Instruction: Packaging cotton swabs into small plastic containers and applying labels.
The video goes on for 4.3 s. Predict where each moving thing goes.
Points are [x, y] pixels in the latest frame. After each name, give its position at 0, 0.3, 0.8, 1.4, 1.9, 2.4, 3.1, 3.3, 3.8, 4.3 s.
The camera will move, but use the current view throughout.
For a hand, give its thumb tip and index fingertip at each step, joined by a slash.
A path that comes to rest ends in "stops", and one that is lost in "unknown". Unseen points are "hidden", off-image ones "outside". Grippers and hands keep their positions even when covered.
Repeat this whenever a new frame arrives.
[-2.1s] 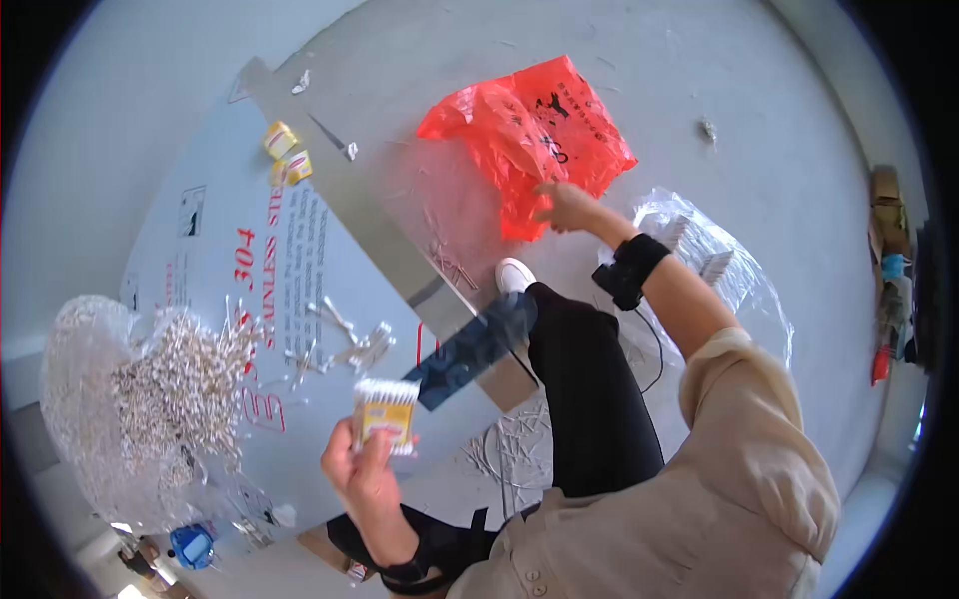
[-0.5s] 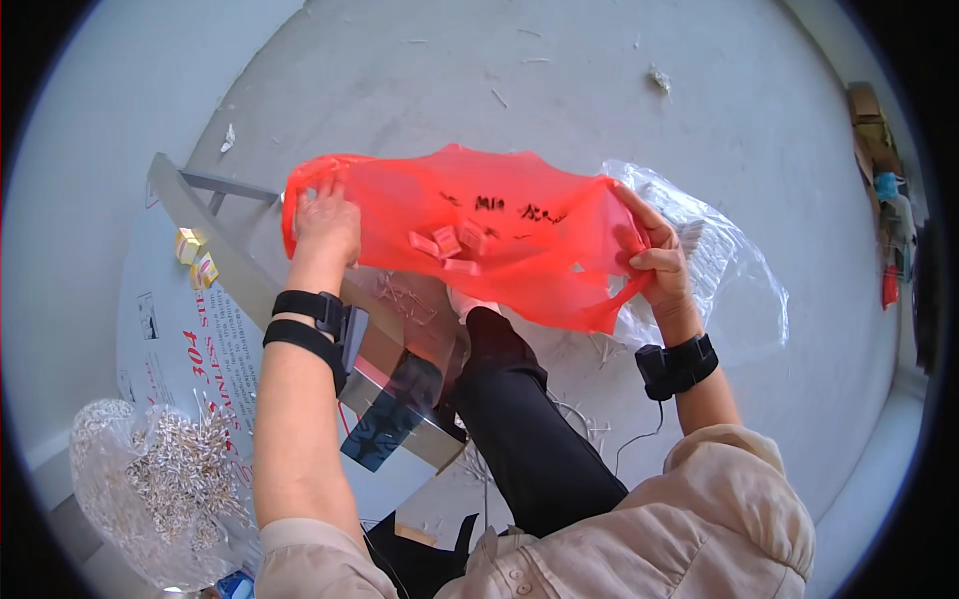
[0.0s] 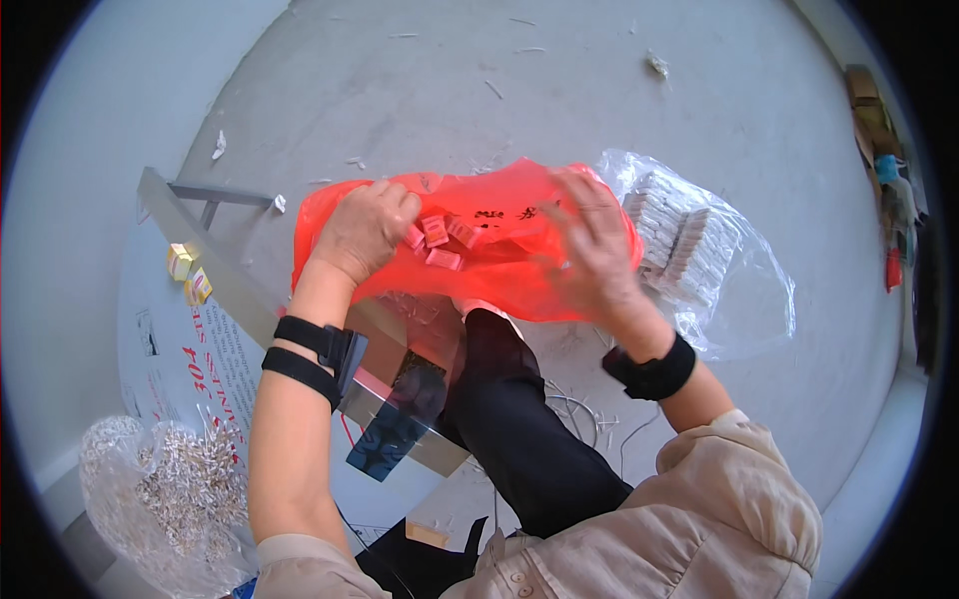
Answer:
red plastic bag: [468, 243] [445, 242] [443, 241] [436, 236] [467, 236] [456, 235] [458, 236] [464, 238] [499, 214] [506, 212]
left hand: [391, 233]/[403, 209] [374, 218]/[415, 172] [364, 181]/[365, 177] [394, 189]/[398, 173] [398, 123]/[401, 150] [417, 149]/[402, 157] [366, 279]/[376, 254] [385, 268]/[399, 235] [399, 243]/[406, 242] [377, 230]/[380, 210]
right hand: [552, 250]/[548, 187] [492, 215]/[484, 189] [522, 183]/[509, 191] [507, 179]/[498, 184] [512, 324]/[511, 315] [501, 205]/[497, 201] [519, 180]/[514, 155] [503, 200]/[479, 180] [556, 164]/[548, 150] [550, 223]/[543, 201]

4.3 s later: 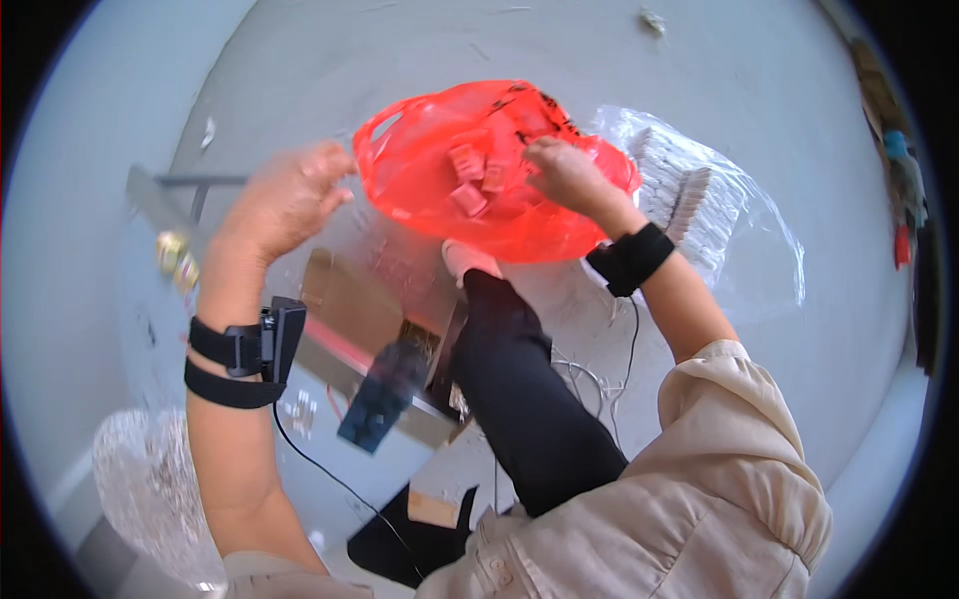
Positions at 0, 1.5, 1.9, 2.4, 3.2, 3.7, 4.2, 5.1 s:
red plastic bag: [491, 172] [407, 235] stops
stack of small clear bags: hidden [283, 536] [281, 530] [289, 513] [292, 512] [295, 511] [292, 511] [289, 507]
left hand: [344, 199]/[346, 178] [302, 541]/[301, 545] [297, 525]/[266, 529] [275, 511]/[266, 516] [274, 502]/[271, 506] [277, 505]/[279, 509] [274, 503]/[273, 509] [273, 511]/[275, 517]
right hand: [536, 181]/[528, 159] [384, 441]/[389, 438] [387, 435]/[392, 433] [386, 432]/[391, 431] [386, 433]/[389, 435] [381, 438]/[384, 439] [304, 514]/[299, 508] [288, 488]/[269, 492]

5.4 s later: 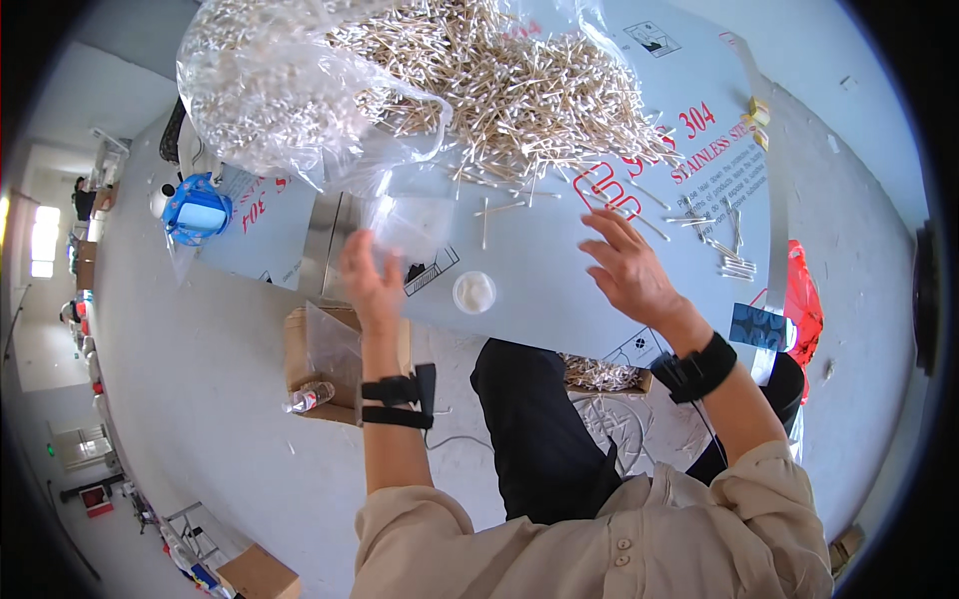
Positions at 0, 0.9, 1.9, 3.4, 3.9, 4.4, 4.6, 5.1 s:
stack of small clear bags: [412, 225] [412, 225] [412, 225] [423, 224] [430, 211] [428, 198] stops
small clear plastic bag: hidden [362, 244] [420, 266] [608, 294] [448, 266] [419, 232] stops
left hand: [391, 247]/[366, 230] [358, 254]/[356, 250] [434, 294]/[439, 287] [430, 257]/[434, 194] [418, 242]/[428, 183] [414, 214]/[422, 174] [425, 223]/[413, 179] [415, 203]/[402, 175]
right hand: [598, 273]/[588, 249] [651, 321]/[651, 304] [467, 278]/[474, 232] [599, 303]/[599, 296] [460, 221]/[450, 226] [448, 213]/[436, 218] stops

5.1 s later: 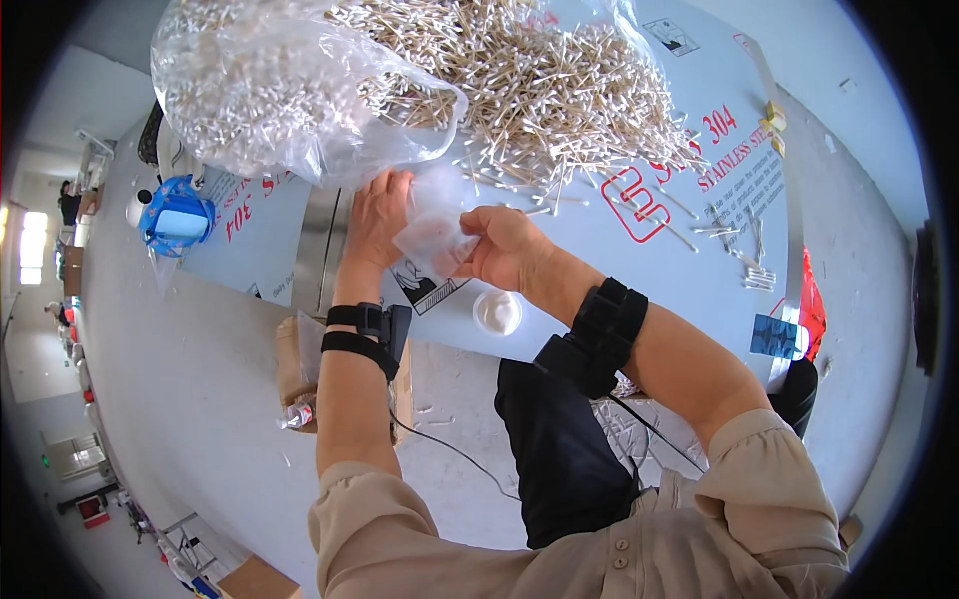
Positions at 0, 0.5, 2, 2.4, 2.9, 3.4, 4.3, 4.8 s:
small clear plastic bag: [435, 244] [432, 223] [534, 230] [641, 301] [661, 370] [689, 377] [739, 417] [775, 383]
left hand: [424, 206]/[409, 175] [434, 211]/[386, 211] [428, 269]/[357, 230] [547, 342]/[543, 329] [570, 344]/[562, 352] [469, 299]/[466, 298] [736, 433]/[736, 429] [769, 401]/[765, 404]
right hand: [466, 216]/[447, 224] [457, 195]/[446, 202] [567, 219]/[559, 223] [646, 300]/[644, 304] [680, 370]/[678, 367] [690, 388]/[693, 379] [742, 429]/[737, 423] [778, 397]/[771, 403]

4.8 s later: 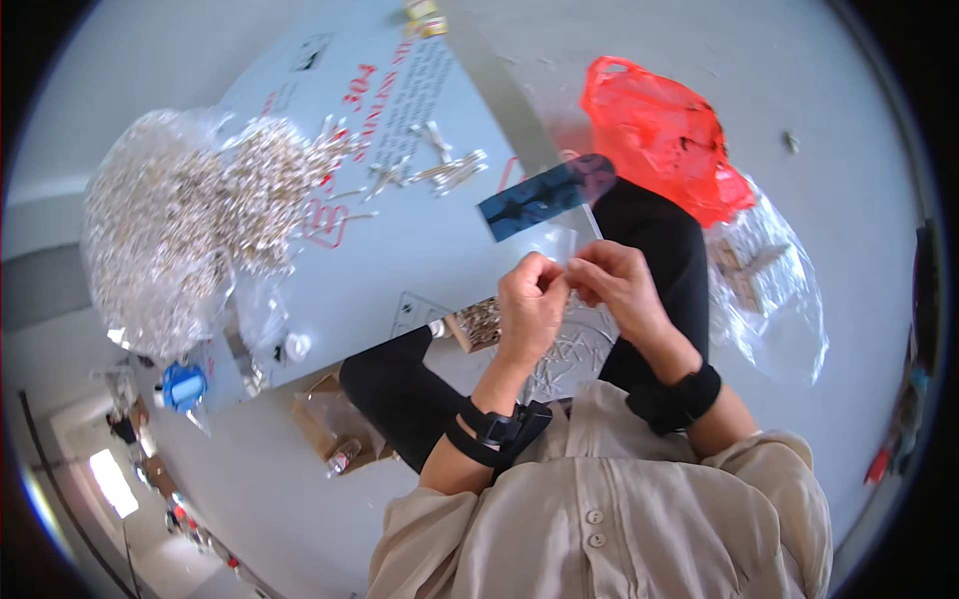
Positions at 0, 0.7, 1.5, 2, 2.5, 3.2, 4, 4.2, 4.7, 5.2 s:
small clear plastic bag: [559, 250] [594, 241] [612, 135] [618, 152] [622, 153] [589, 172] [596, 179] stops
small bunch of cotton swabs: [457, 171] [457, 171] [457, 171] [457, 171] [457, 171] [457, 171] [466, 171] [458, 173] [461, 229] [464, 238]
small bunch of cotton swabs: hidden hidden hidden hidden hidden hidden [436, 137] [436, 137] [436, 137] [450, 162]
left hand: [567, 272]/[561, 280] [582, 257]/[573, 262] [592, 128]/[591, 124] [596, 148]/[596, 143] [593, 149]/[600, 140] [544, 167]/[545, 166] [454, 185]/[442, 156] [436, 186]/[416, 156] [447, 202]/[442, 197] [451, 172]/[445, 171]
right hand: [572, 262]/[574, 272] [590, 246]/[593, 260] [645, 164]/[639, 174] [616, 167]/[613, 173] [614, 169]/[613, 177] [562, 212]/[570, 216] [558, 227]/[573, 220] [494, 180]/[492, 152] [478, 229]/[480, 224] [483, 240]/[486, 231]

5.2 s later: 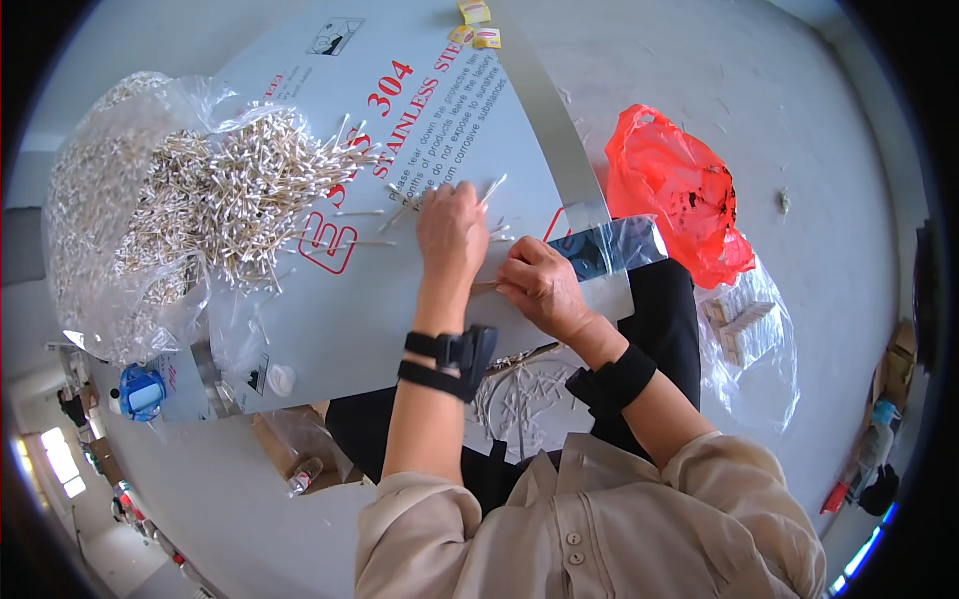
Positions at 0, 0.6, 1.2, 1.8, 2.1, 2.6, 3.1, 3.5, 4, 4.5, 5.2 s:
small bunch of cotton swabs: [485, 198] [477, 245] [477, 245] [477, 245] [477, 245] [477, 245] [477, 245] [482, 263] [484, 271] stops
left hand: [477, 206]/[470, 204] [400, 227]/[389, 194] [434, 238]/[427, 223] [365, 209]/[335, 191] [363, 217]/[331, 195] [384, 258]/[370, 224] [408, 239]/[408, 236] [411, 240]/[402, 219] [446, 229]/[444, 218] [382, 266]/[351, 239] [440, 188]/[435, 181]
right hand: [507, 288]/[513, 280] [511, 297]/[515, 288] [513, 295]/[516, 286] [509, 295]/[512, 286] [512, 295]/[514, 285] [512, 294]/[515, 286] [510, 299]/[512, 289] [515, 293]/[516, 286] [512, 296]/[515, 286] [532, 212]/[533, 206] [502, 237]/[502, 232]

